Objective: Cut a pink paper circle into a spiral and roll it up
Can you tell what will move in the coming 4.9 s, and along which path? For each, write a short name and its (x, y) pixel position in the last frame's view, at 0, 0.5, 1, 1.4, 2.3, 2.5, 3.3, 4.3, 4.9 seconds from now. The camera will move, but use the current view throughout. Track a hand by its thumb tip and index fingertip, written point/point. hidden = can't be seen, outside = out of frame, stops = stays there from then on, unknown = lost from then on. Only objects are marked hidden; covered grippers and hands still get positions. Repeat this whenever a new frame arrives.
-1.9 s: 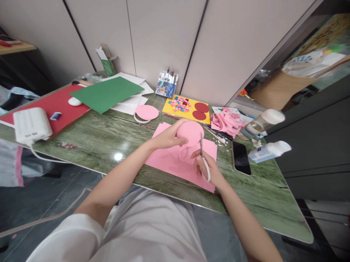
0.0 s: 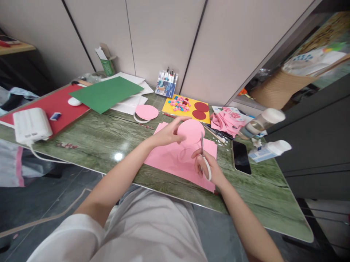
pink paper circle: (191, 132) (192, 134) (190, 134) (187, 135) (187, 137) (185, 137) (192, 135) (187, 135) (187, 138)
left hand: (186, 139)/(193, 120) (191, 141)/(198, 122) (188, 141)/(197, 122) (185, 141)/(195, 123) (182, 144)/(196, 128) (180, 144)/(196, 129) (189, 144)/(197, 125) (179, 144)/(193, 127) (178, 146)/(195, 131)

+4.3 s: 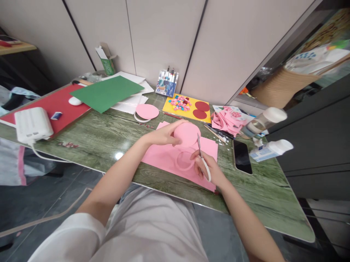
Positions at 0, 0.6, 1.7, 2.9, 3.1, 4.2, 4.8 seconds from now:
pink paper circle: (188, 135) (187, 137) (194, 132) (187, 139) (186, 139) (188, 137) (187, 136)
left hand: (180, 143)/(194, 126) (179, 145)/(196, 130) (192, 143)/(196, 125) (182, 149)/(187, 144) (181, 149)/(185, 145) (187, 145)/(187, 145) (185, 144)/(183, 145)

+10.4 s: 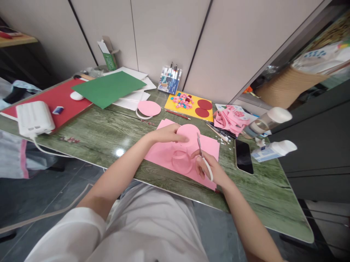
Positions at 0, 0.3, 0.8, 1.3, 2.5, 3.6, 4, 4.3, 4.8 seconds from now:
left hand: (188, 141)/(180, 142) (189, 138)/(178, 141) (187, 142)/(177, 143) (186, 140)/(177, 142) (185, 139)/(176, 141) (186, 138)/(177, 138) stops

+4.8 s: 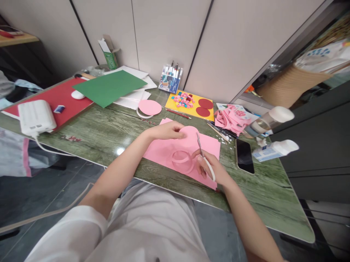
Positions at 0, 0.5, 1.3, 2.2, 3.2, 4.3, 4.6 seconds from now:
left hand: (186, 137)/(176, 135) (188, 132)/(177, 133) (188, 141)/(181, 140) (187, 136)/(180, 136) (186, 139)/(180, 139) stops

